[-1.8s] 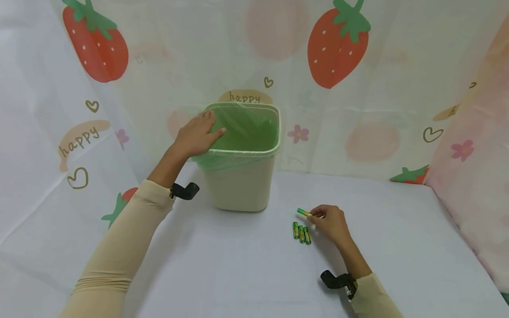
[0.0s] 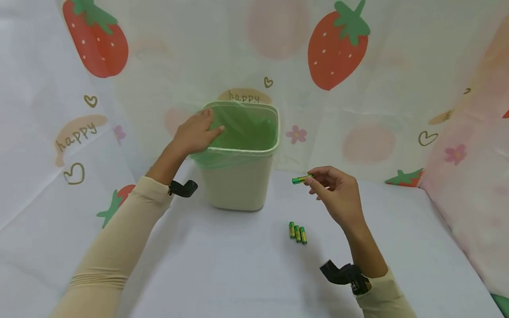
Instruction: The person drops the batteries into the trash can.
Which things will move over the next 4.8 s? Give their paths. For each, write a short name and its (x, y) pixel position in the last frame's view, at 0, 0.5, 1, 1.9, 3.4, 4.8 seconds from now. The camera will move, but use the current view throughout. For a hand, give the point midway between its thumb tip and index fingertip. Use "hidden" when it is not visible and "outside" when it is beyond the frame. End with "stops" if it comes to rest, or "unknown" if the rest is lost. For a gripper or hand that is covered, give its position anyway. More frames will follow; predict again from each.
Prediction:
green and yellow battery: (301, 179) (295, 157) (282, 133) hidden hidden hidden
right hand: (300, 176) (294, 153) (279, 129) (261, 130) (292, 165) (295, 201)

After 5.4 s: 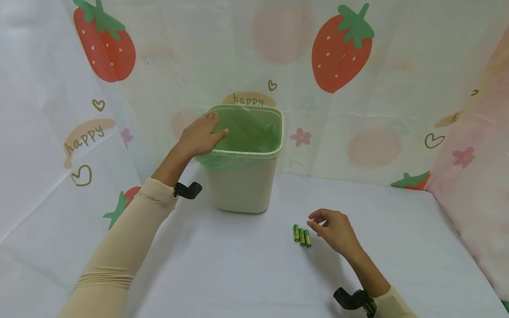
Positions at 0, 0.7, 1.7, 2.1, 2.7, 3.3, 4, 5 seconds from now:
green and yellow battery: (308, 238) (308, 238) (306, 238) (307, 237) (308, 237) (311, 222) (311, 199) (302, 162)
right hand: (301, 217) (302, 228) (300, 234) (302, 236) (304, 235) (305, 220) (306, 197) (298, 160)

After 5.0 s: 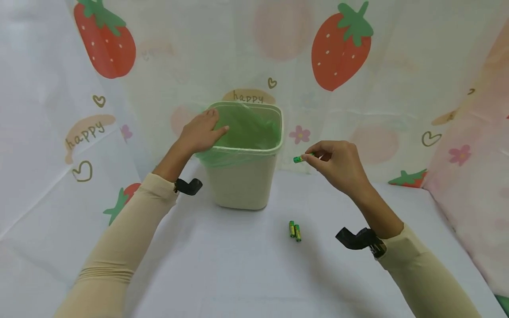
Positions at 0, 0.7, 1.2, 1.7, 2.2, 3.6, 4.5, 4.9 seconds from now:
green and yellow battery: (302, 158) (285, 135) (270, 127) (263, 126) hidden hidden hidden hidden
right hand: (297, 157) (280, 135) (268, 127) (260, 126) (253, 123) (284, 161) (290, 197) (292, 205)

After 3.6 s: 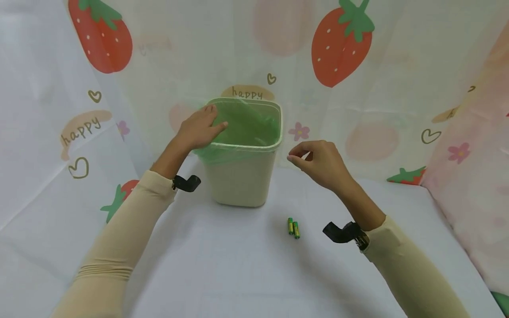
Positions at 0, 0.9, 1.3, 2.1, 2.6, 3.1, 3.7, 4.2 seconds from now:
right hand: (283, 159) (289, 194) (291, 203) (294, 219) (293, 222) (292, 227) (297, 228) (298, 222)

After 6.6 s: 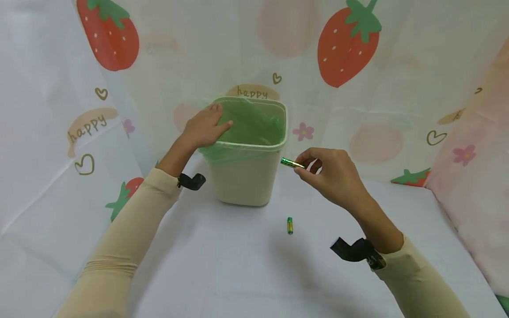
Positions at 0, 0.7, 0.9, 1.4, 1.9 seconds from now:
green and yellow battery: (291, 163) (277, 126) (273, 119) (264, 115) (259, 112)
right hand: (290, 168) (277, 133) (273, 126) (265, 121) (260, 118)

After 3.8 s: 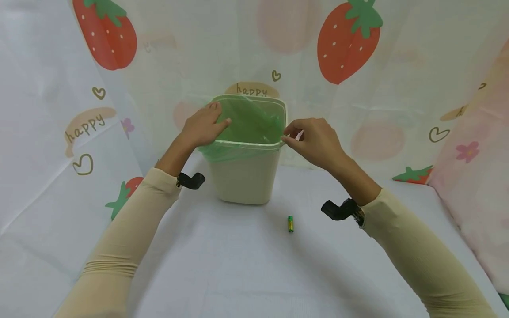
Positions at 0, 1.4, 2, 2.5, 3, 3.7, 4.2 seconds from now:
right hand: (279, 141) (292, 182) (293, 211) (291, 218) (287, 224) (288, 227) (288, 222)

